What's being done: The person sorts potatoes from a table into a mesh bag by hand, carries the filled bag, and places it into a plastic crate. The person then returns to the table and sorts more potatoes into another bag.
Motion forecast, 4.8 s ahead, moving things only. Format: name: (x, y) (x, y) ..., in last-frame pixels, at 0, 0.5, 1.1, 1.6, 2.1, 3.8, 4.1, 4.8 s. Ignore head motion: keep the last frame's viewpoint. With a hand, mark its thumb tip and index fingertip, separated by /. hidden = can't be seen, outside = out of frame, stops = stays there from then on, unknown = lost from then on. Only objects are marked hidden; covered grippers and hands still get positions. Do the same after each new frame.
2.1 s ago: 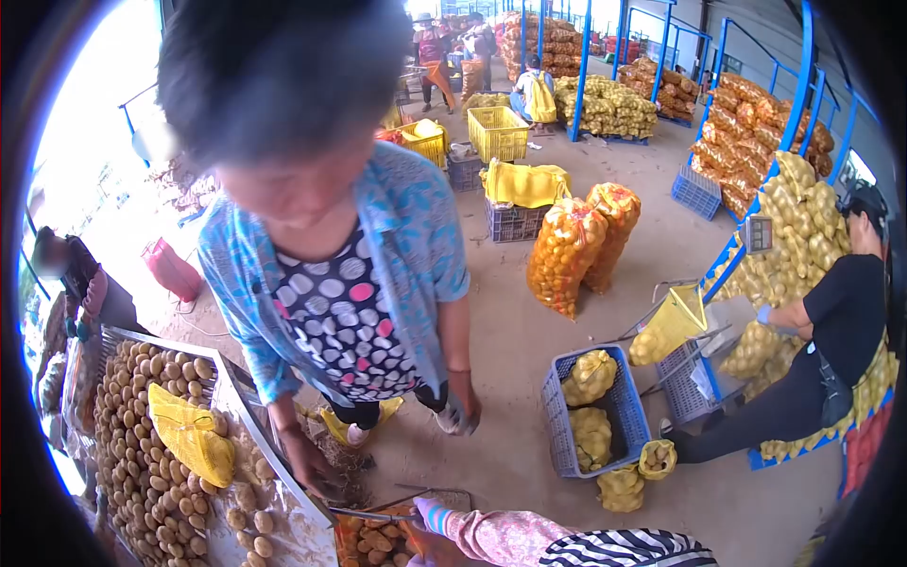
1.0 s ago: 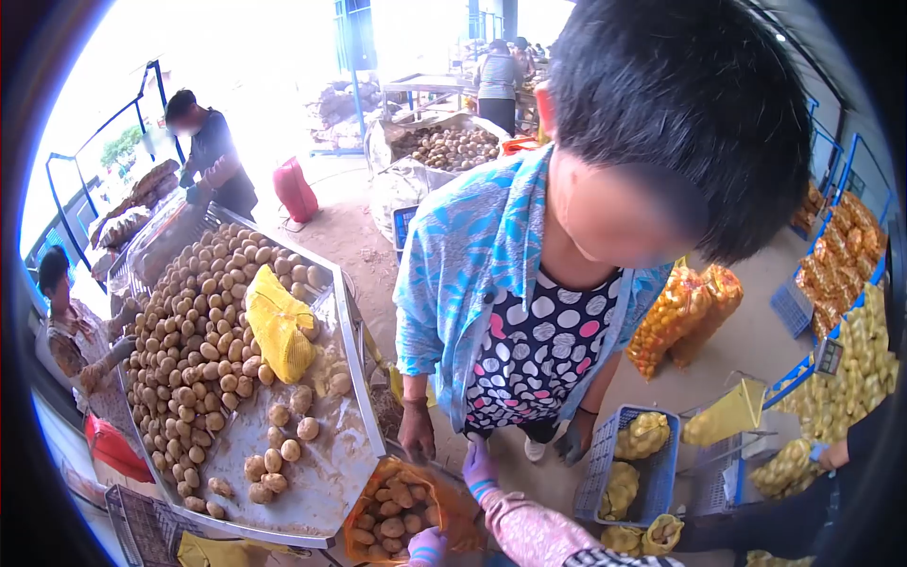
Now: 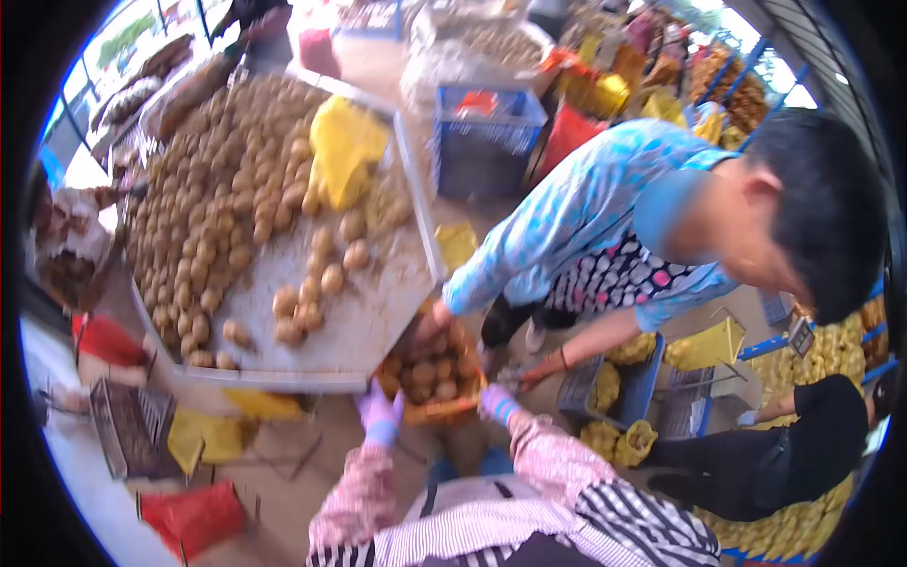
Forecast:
orange mesh bag of potatoes: (432, 371) (418, 367) (448, 382) (517, 368) (574, 353) (739, 426) stops
left hand: (404, 393)/(373, 376) (396, 374)/(375, 373) (402, 392)/(398, 398) (516, 390)/(509, 401) (581, 367)/(579, 372) unknown
right hand: (478, 388)/(476, 398) (474, 404)/(475, 417) (508, 409)/(512, 425) (582, 374)/(584, 386) (624, 304)/(627, 316) unknown

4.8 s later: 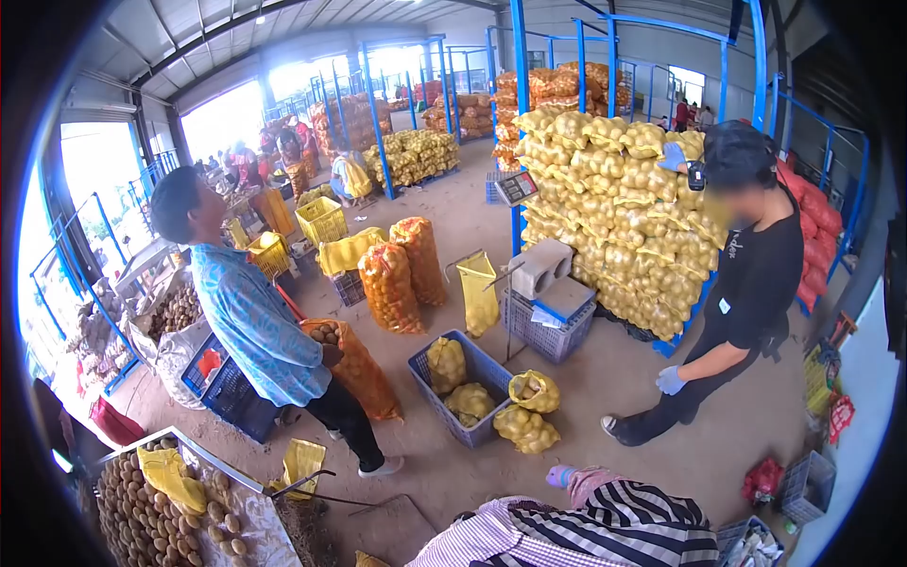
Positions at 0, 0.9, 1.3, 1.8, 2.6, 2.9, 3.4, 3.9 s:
right hand: (543, 478)/(547, 480) (539, 489)/(543, 495) (538, 491)/(538, 492) (539, 492)/(539, 495) (537, 497)/(539, 497) (535, 492)/(538, 496) (496, 380)/(497, 383) (499, 111)/(512, 120)

